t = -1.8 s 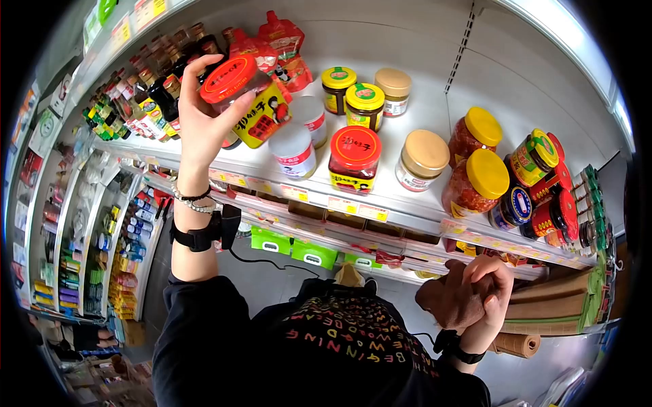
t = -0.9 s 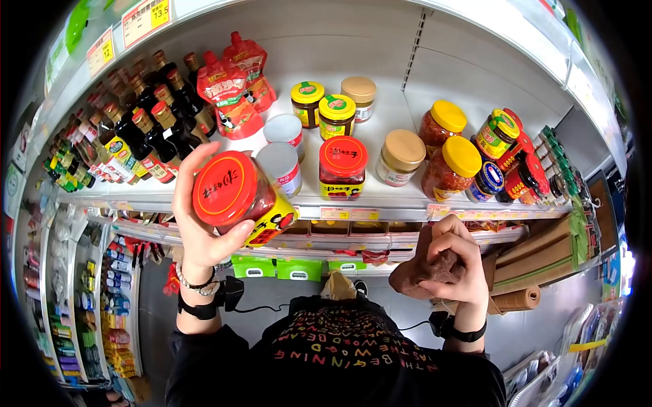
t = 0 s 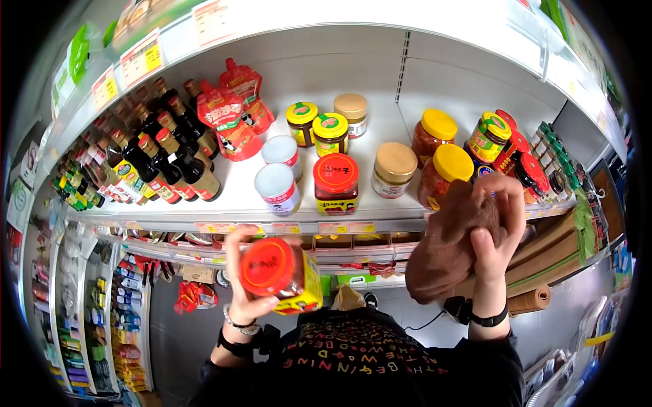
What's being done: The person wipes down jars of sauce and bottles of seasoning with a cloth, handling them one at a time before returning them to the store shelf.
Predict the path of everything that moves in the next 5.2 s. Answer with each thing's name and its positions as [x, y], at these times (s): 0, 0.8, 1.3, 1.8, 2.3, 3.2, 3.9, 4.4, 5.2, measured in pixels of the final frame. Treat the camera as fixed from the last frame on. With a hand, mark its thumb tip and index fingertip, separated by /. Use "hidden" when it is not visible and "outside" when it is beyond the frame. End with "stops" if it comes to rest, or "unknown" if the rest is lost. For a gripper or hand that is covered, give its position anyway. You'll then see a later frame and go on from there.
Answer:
red-lidded chili sauce jar with yellow label: [281, 275] [258, 331] [253, 324] [245, 325] [296, 326] [327, 106] [334, 137] [337, 142] [335, 143]
brown cloth: [452, 242] [240, 293] [234, 291] [229, 290] [294, 287] [449, 291] [452, 277] [447, 277] [440, 281]
small dark jar with yellow lid: [330, 133] [330, 133] [330, 141] [350, 120] [354, 117] stops
small dark jar with yellow lid: [302, 123] [302, 123] [307, 120] [332, 104] stops
beige-lidded paste jar with white label: [350, 114] [338, 107] [351, 105] [362, 102] [372, 101] stops
left hand: [279, 296]/[248, 220] [257, 337]/[241, 299] [255, 327]/[239, 296] [247, 330]/[231, 295] [293, 347]/[303, 288] [335, 96]/[329, 69] [331, 143]/[345, 113] [344, 136]/[348, 120] [361, 138]/[356, 112]
right hand: [465, 232]/[483, 180] [330, 128]/[288, 96] [341, 149]/[291, 128] [346, 116]/[310, 77] [302, 317]/[291, 262] [469, 286]/[478, 261] [461, 274]/[466, 255] [453, 274]/[458, 254] [445, 280]/[450, 261]

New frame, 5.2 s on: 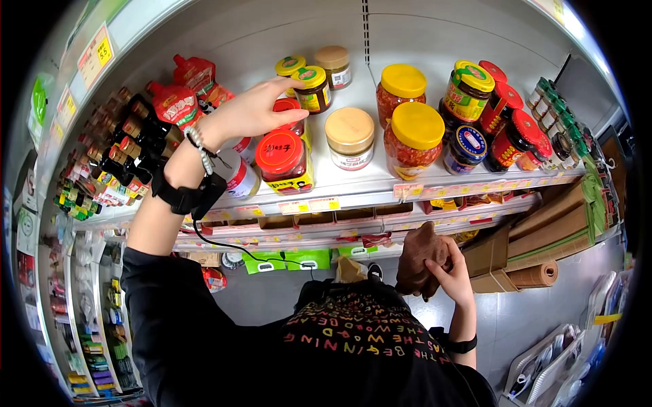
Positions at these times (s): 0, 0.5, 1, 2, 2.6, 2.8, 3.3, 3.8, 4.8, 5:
brown cloth: [422, 260] [419, 254] [415, 252] [316, 275] [284, 288] [261, 299] [283, 282] [278, 292] [281, 304] [285, 318]
beige-lidded paste jar with white label: [349, 138] [349, 138] [355, 121] [278, 251] [209, 274] [228, 282] [231, 282] [235, 269] [234, 281] [263, 294]
left hand: [303, 110]/[300, 82] [354, 157]/[344, 100] [358, 141]/[349, 79] [248, 254]/[235, 214] [242, 288]/[180, 274] [256, 296]/[188, 268] [225, 300]/[202, 239] [187, 262]/[216, 225] [196, 280]/[217, 233] [250, 308]/[253, 250]
right hand: [427, 260]/[433, 237] [422, 254]/[428, 233] [420, 254]/[425, 230] [336, 231]/[314, 220] [295, 256]/[278, 245] [265, 312]/[272, 270] [291, 260]/[295, 234] [276, 277]/[278, 252] [287, 311]/[283, 284] [283, 321]/[280, 298]

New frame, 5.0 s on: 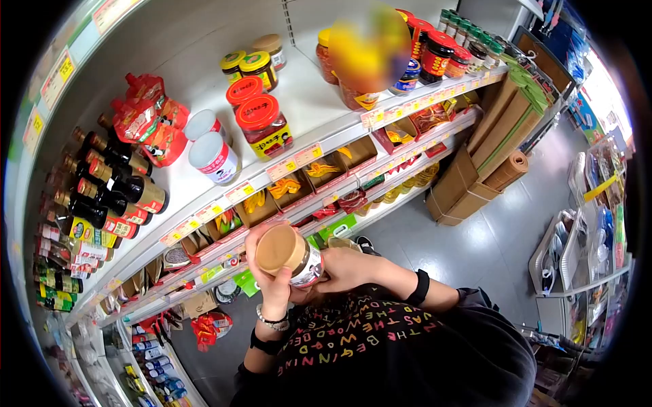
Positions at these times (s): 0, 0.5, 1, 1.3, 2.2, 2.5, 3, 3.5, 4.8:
brown cloth: [318, 285] [328, 266] [334, 246] [342, 238] [401, 203] [423, 185] [430, 175] [430, 181] [436, 184]
beige-lidded paste jar with white label: [289, 257] [300, 249] [162, 226] [148, 187] [242, 124] [299, 94] [333, 94] [344, 111] [353, 139]
left hand: [288, 265]/[260, 219] [314, 274]/[272, 207] [154, 222]/[123, 212] [144, 184]/[118, 179] [220, 131]/[185, 98] [282, 96]/[250, 61] [324, 85]/[287, 70] [338, 92]/[295, 86] [349, 128]/[279, 120]
right hand: [318, 289]/[303, 268] [333, 279]/[320, 254] [349, 255]/[334, 229] [355, 246]/[344, 218] [408, 212]/[401, 188] [430, 192]/[423, 173] [439, 177]/[427, 159] [438, 180]/[426, 163] [446, 189]/[434, 171]

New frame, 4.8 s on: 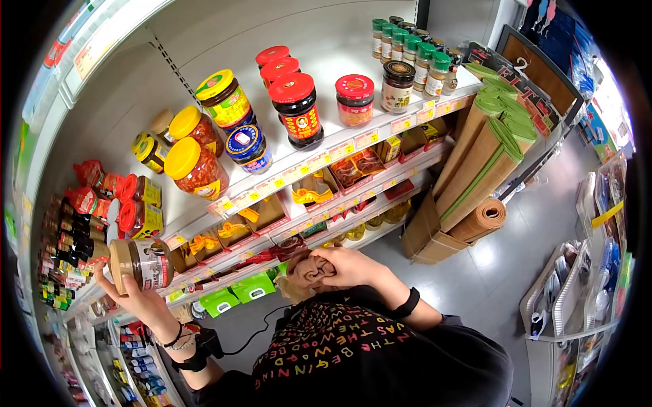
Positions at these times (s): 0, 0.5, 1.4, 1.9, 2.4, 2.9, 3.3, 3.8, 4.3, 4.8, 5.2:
brown cloth: [310, 272] [312, 266] [343, 253] [286, 289] [333, 251] [406, 203] [408, 200] [411, 199] [407, 209] [411, 206] [416, 208]
beige-lidded paste jar with white label: [142, 266] [134, 212] [163, 192] [166, 192] [166, 192] hidden hidden hidden hidden hidden hidden
black-capped glass spice grinder: [450, 69] [450, 69] [450, 69] [450, 69] [450, 69] [450, 69] [450, 69] [460, 63] [474, 67] stops
left hand: [118, 271]/[100, 257] [138, 202]/[107, 201] [171, 181]/[143, 176] [304, 324]/[280, 254] [348, 264]/[323, 223] [421, 212]/[388, 180] [422, 208]/[392, 179] [422, 210]/[398, 177] [417, 218]/[391, 188] [421, 215]/[397, 186] [423, 218]/[403, 184]
right hand: [323, 278]/[314, 254] [324, 274]/[314, 247] [352, 259]/[347, 233] [290, 310]/[276, 262] [491, 106]/[487, 89] [471, 51]/[458, 37] [456, 57]/[449, 43] [464, 55]/[456, 40] [481, 57]/[475, 45] [465, 42]/[457, 29] [437, 45]/[432, 35]

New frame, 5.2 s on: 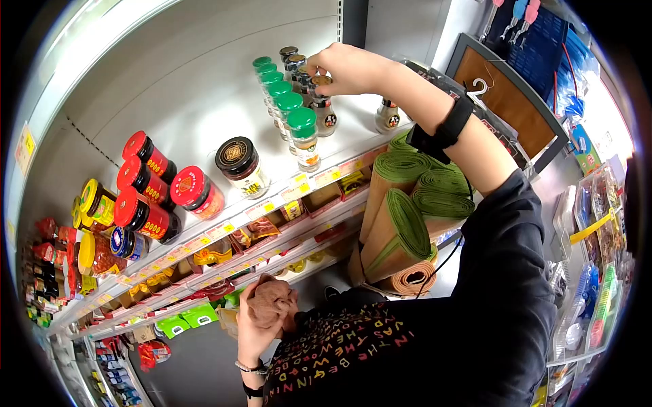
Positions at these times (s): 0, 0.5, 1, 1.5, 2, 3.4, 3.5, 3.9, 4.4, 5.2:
brown cloth: [272, 303] [276, 302] [280, 301] [281, 298] [282, 295] [279, 303] [279, 303] [280, 304] [278, 304] [290, 297]
black-capped glass spice grinder: [388, 112] [388, 112] [388, 112] [388, 112] [388, 112] [388, 112] [388, 112] [388, 112] [388, 112] [404, 105]
black-capped glass spice grinder: [323, 106] [346, 84] [371, 93] stops
black-capped glass spice grinder: [305, 88] [305, 88] [305, 88] [305, 88] [305, 88] [357, 78] stops
right hand: [320, 87]/[317, 72] [338, 59]/[341, 43] [363, 71]/[369, 60] [366, 72]/[372, 62] [357, 62]/[365, 49] [354, 62]/[354, 50] [355, 63]/[354, 51] [357, 64]/[354, 51] [364, 47]/[373, 33] [405, 87]/[415, 76]

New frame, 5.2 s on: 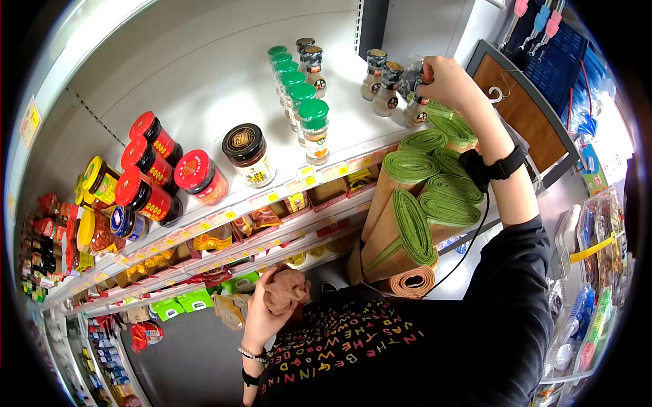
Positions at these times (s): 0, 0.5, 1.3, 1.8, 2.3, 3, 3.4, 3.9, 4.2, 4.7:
black-capped glass spice grinder: [374, 75] [374, 75] [374, 75] [374, 75] [374, 75] [374, 75] [375, 77] [386, 77] stops
right hand: [421, 88]/[431, 78] [419, 86]/[433, 78] [423, 85]/[435, 76] [412, 79]/[427, 67] [385, 72]/[396, 59] [399, 72]/[407, 58] [366, 56]/[371, 38] [385, 62]/[381, 49] stops

